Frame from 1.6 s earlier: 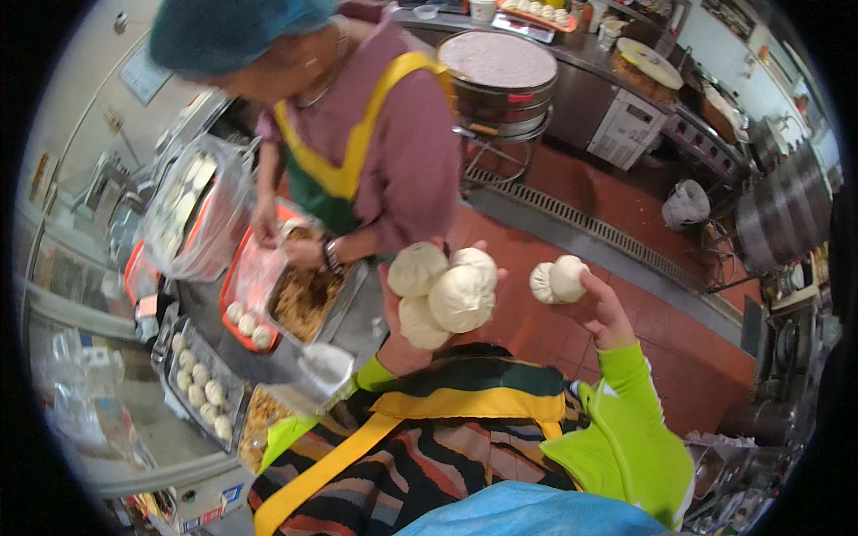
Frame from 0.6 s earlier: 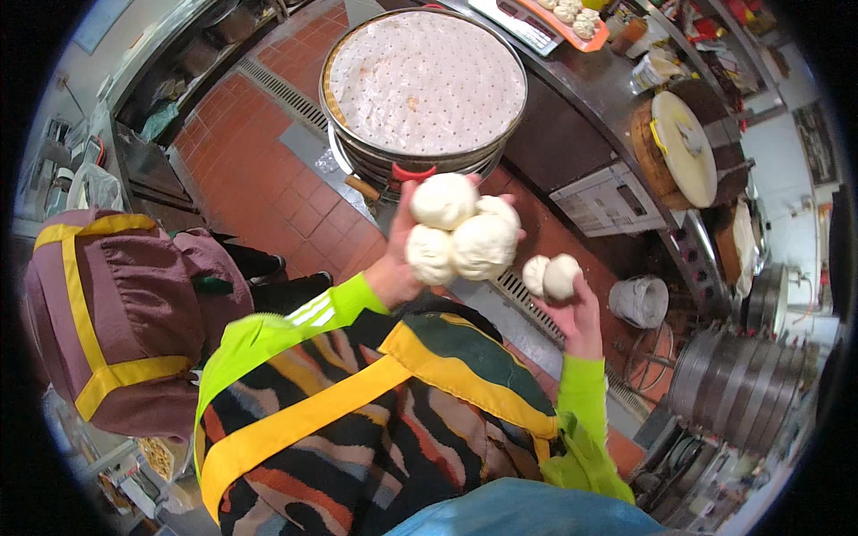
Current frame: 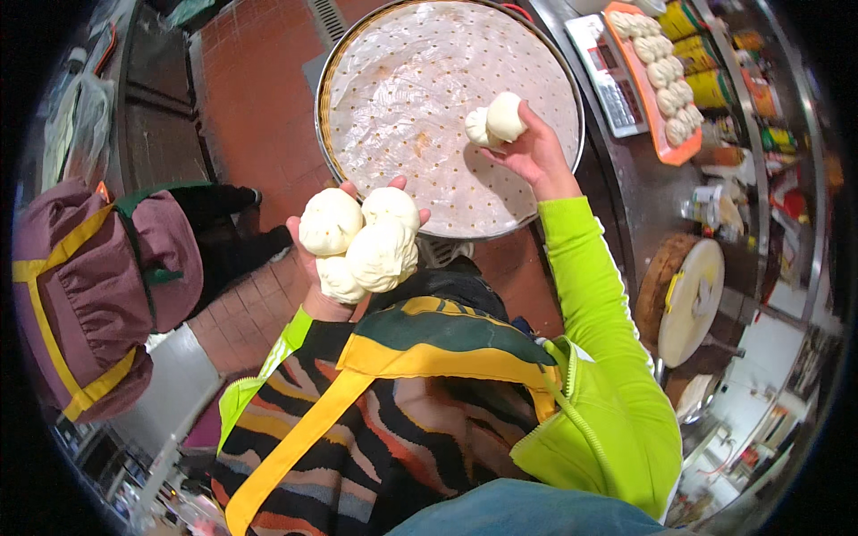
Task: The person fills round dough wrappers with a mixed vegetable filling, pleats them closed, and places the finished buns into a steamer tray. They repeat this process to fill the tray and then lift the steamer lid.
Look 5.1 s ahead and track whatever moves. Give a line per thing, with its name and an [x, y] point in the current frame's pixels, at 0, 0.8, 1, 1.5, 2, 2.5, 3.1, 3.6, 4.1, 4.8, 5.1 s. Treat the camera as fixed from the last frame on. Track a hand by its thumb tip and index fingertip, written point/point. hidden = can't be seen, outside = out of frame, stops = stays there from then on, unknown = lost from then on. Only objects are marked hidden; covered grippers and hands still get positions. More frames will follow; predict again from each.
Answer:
pleated white bun: [481, 127] [490, 111] [490, 111] [483, 112] [471, 52] stops
pleated white bun: [505, 115] [472, 64] [429, 71] stops
pleated white bun: [382, 255] [472, 245] [479, 235] [474, 216] [480, 163] [513, 76] stops
pleated white bun: [331, 221] [419, 241] [428, 235] [421, 220] [435, 164] [456, 155] [516, 159] [534, 130] [528, 117] stops
pleated white bun: [390, 208] [464, 202] [469, 195] [462, 184] [469, 137] [497, 141] [538, 151] [516, 163] [488, 124] [467, 130] [471, 135]
pleated white bun: [341, 277] [460, 275] [469, 269] [462, 255] [473, 199] [492, 186] [537, 191] [503, 191] [440, 145] [416, 117] [440, 114]
left hand: [278, 224]/[346, 182] [384, 260]/[416, 196] [395, 257]/[426, 191] [391, 240]/[418, 176] [412, 174]/[442, 131] [440, 158]/[465, 123] [499, 156]/[533, 140] [489, 160]/[503, 137] [428, 112]/[448, 105] [426, 129]/[423, 91] [446, 126]/[445, 90]
right hand: [519, 102]/[497, 103] [470, 80]/[470, 61] [438, 92]/[432, 57] [486, 123]/[471, 97] [508, 147]/[478, 94] [524, 90]/[518, 56] [549, 163]/[523, 133] [538, 147]/[530, 108] [487, 138]/[485, 101] [463, 139]/[466, 101] [467, 144]/[467, 109]

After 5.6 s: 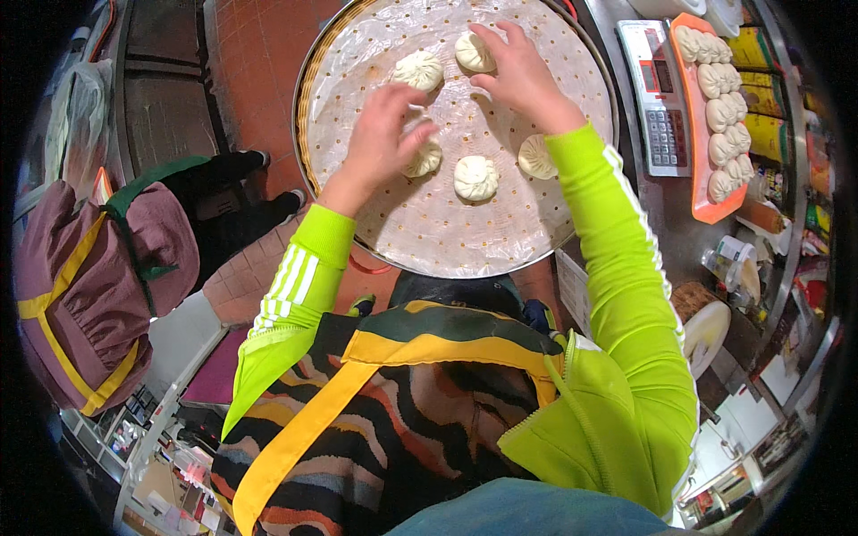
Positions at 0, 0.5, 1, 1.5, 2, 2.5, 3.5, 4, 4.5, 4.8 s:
pleated white bun: [473, 51] [467, 50] [409, 87] stops
pleated white bun: [418, 71] [419, 81] [412, 81] [425, 159] [425, 159] [425, 159] [426, 153] [420, 147] [412, 153] [412, 153]
pleated white bun: [539, 86] [539, 86] [523, 77] [478, 56] stops
pleated white bun: [539, 157] [539, 157] [539, 157] [539, 157] [539, 157] [539, 157] [536, 88] [534, 77] [541, 76] [541, 76]
pleated white bun: [476, 178] [476, 178] [476, 178] [476, 178] [476, 178] [476, 178] [476, 178] [476, 178] [542, 159] [539, 139]
pleated white bun: [421, 155] [421, 155] [421, 155] [421, 155] [421, 155] [421, 155] [421, 155] [421, 155] [495, 183] [495, 175]
pleated white bun: [720, 186] [720, 186] [720, 186] [710, 165] [665, 141] [478, 118] stops
left hand: [427, 137]/[427, 97] [417, 98]/[431, 58] [416, 97]/[429, 56] [364, 99]/[361, 75] [395, 144]/[382, 121] [409, 148]/[389, 120] [436, 149]/[428, 109] [432, 165]/[437, 134] [503, 213]/[508, 174] [506, 199]/[511, 163]
right hand: [479, 72]/[475, 31] [466, 66]/[454, 30] [528, 99]/[523, 54] [703, 160]/[723, 175] [666, 152]/[669, 129] [479, 115]/[471, 66] [536, 107]/[520, 70] [539, 92]/[530, 59] [545, 180]/[533, 143] [540, 163]/[536, 113]

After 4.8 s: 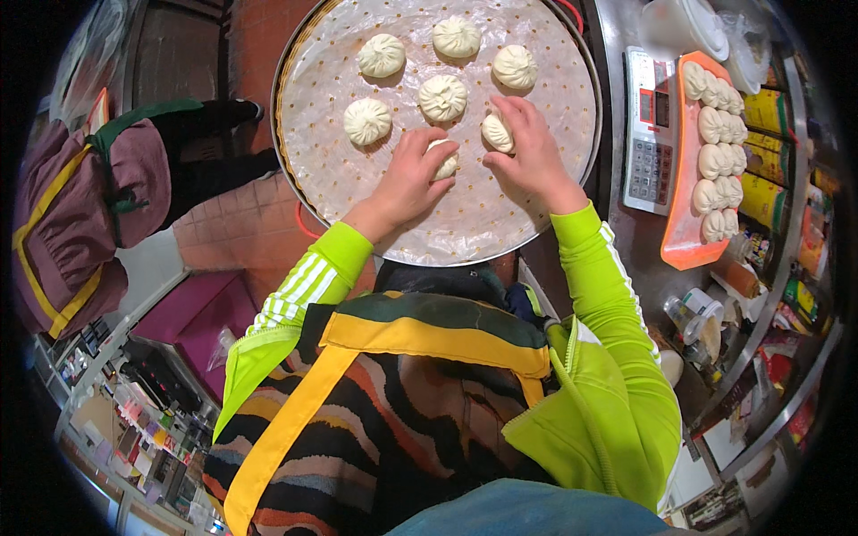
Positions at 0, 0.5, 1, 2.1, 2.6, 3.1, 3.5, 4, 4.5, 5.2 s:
pleated white bun: [456, 38] [456, 38] [456, 38] [456, 38] [438, 41] [450, 42] [450, 42] [466, 37] [465, 34] [449, 36]
pleated white bun: [513, 67] [513, 67] [513, 67] [500, 72] [495, 72] [488, 73] [488, 73] [504, 65] [503, 61] [509, 75]
left hand: [448, 184]/[457, 147] [458, 181]/[458, 148] [464, 175]/[465, 149] [419, 155]/[406, 123] [391, 137]/[372, 101] [389, 140]/[379, 104] [383, 135]/[363, 102] [465, 50]/[469, 12] [473, 47]/[481, 24] [460, 134]/[464, 97]
right hand: [491, 154]/[494, 101] [480, 153]/[489, 118] [484, 144]/[487, 130] [492, 79]/[492, 47] [436, 57]/[419, 20] [385, 86]/[355, 51] [464, 41]/[477, 5] [504, 83]/[489, 47] [489, 70]/[491, 50] [501, 129]/[509, 101]

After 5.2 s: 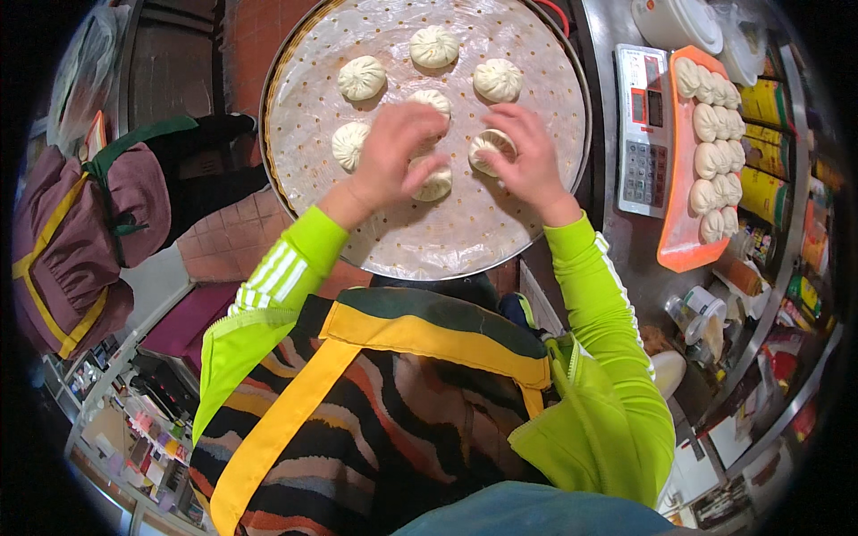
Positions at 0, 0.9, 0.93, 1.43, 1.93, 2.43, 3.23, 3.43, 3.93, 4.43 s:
pleated white bun: [353, 145] [353, 145] [353, 145] [353, 145] [367, 149] [376, 155] stops
pleated white bun: [430, 180] [423, 189] [421, 190] [410, 192] [436, 202] stops
left hand: [441, 158]/[442, 121] [375, 97]/[373, 63] [374, 97]/[375, 64] [353, 106]/[342, 73] [376, 162]/[365, 136] [388, 163]/[379, 139] [374, 109]/[338, 77] [383, 103]/[356, 62] [312, 96]/[290, 80] [301, 79]/[285, 76]
right hand: [484, 149]/[490, 120] [416, 210]/[417, 172] [414, 210]/[415, 172] [412, 203]/[409, 172] [458, 163]/[469, 135] [482, 163]/[490, 134] [440, 79]/[421, 40] [439, 77]/[413, 46] [489, 32]/[494, 8] [490, 2]/outside

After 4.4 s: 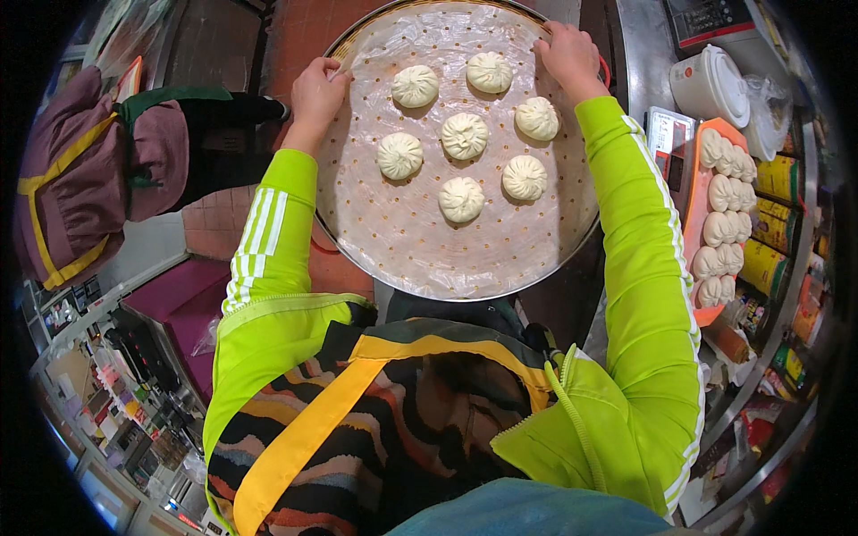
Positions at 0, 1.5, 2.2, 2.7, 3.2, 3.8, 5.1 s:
pleated white bun: [706, 263] [706, 263] [706, 263] [706, 263] [642, 274] [503, 291] [435, 277]
pleated white bun: [711, 291] [711, 291] [711, 291] [708, 285] [710, 289] [618, 303] [488, 282]
perforated white steamer liner: [459, 150] [453, 180] [485, 178] stops
left hand: [347, 74]/[332, 68] [403, 259]/[375, 213] [477, 339]/[480, 308] [645, 302]/[671, 284] [707, 289]/[713, 274] [523, 293]/[525, 271] [435, 301]/[455, 268]
right hand: [539, 40]/[546, 25] [581, 126]/[585, 114] [563, 258]/[566, 240] [706, 282]/[721, 289] [701, 285]/[723, 280] [625, 320]/[622, 287] [708, 249]/[726, 258]

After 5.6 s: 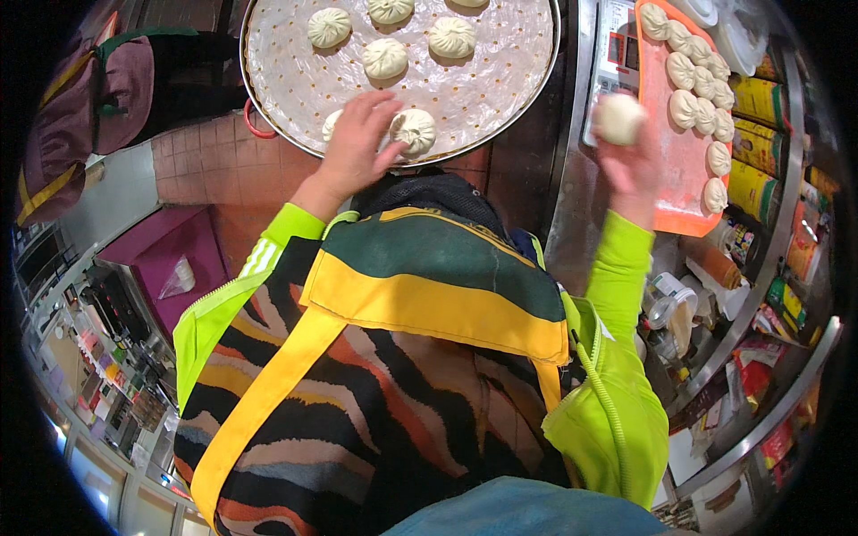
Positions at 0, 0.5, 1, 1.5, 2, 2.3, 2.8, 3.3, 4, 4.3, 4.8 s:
pleated white bun: [618, 119] [482, 107] stops
pleated white bun: [715, 196] [715, 196] [713, 184] [635, 104] [513, 54] stops
pleated white bun: [684, 109] [684, 109] [684, 109] [684, 109] [684, 109] [684, 109] [690, 99] [689, 95] outside outside outside
left hand: [399, 146]/[399, 103] [430, 149]/[436, 108] [442, 120]/[444, 81] [462, 90]/[464, 57] [445, 61]/[446, 25] [456, 48]/[474, 12] [450, 23]/outside outside outside outside outside
right hand: [635, 121]/[620, 98] [480, 129]/[470, 92] [703, 166]/[726, 187] [623, 106]/[636, 86] [525, 56]/[533, 22] [677, 79]/[707, 92] [675, 85]/[707, 101] [676, 83]/[703, 101] outside outside outside

